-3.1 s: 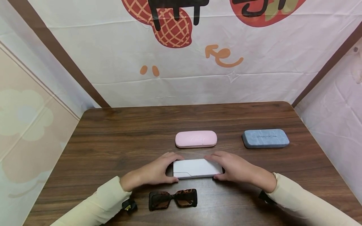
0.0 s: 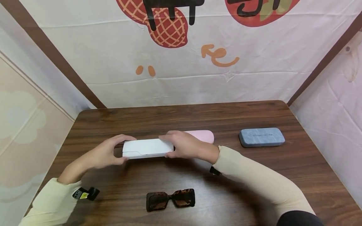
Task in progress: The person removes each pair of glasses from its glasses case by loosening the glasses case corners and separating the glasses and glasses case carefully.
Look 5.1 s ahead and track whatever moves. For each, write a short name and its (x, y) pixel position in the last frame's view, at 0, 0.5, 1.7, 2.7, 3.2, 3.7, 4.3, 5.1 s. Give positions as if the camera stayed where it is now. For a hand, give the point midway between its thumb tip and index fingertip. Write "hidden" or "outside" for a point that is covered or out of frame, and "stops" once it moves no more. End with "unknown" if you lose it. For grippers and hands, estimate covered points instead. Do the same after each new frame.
white rectangular glasses case: (148, 148) (142, 146) (133, 144) stops
left hand: (125, 150) (119, 147) (112, 146) (113, 145) (117, 142) (119, 135) (124, 139) (140, 136)
right hand: (154, 146) (148, 143) (140, 144) (140, 145) (138, 143) (133, 139) unknown

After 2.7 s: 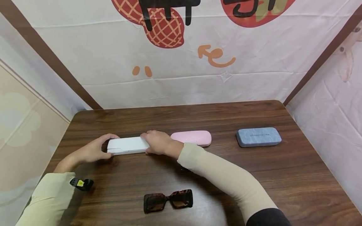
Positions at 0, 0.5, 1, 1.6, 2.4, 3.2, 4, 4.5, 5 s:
left hand: (110, 147) (114, 143) (115, 137) (121, 140) (137, 137) (157, 137) (172, 138) stops
right hand: (137, 146) (135, 144) (130, 140) unknown

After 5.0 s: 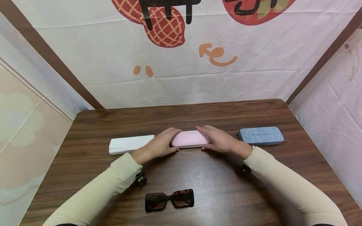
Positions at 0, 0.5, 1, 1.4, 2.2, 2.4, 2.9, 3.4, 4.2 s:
pink glasses case: (191, 139) (190, 143) (191, 151) (192, 154) stops
left hand: (174, 139) (172, 144) (174, 153) stops
right hand: (191, 137) (191, 141) (193, 150) (193, 153) (194, 155) (194, 155) (194, 152) (194, 150) (195, 145)

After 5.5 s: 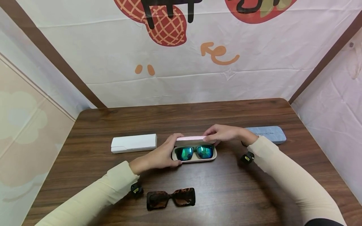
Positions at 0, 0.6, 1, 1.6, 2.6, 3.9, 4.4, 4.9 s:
right hand: (195, 139) (194, 135) (195, 133) stops

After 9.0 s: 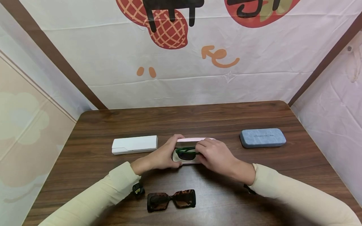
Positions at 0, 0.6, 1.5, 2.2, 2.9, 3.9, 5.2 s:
green mirrored sunglasses: (192, 153) (198, 158) (209, 170) (218, 180) (224, 189) (226, 192) (227, 189)
right hand: (191, 154) (194, 159) (207, 170) (215, 179) (221, 187) (222, 191) (218, 184)

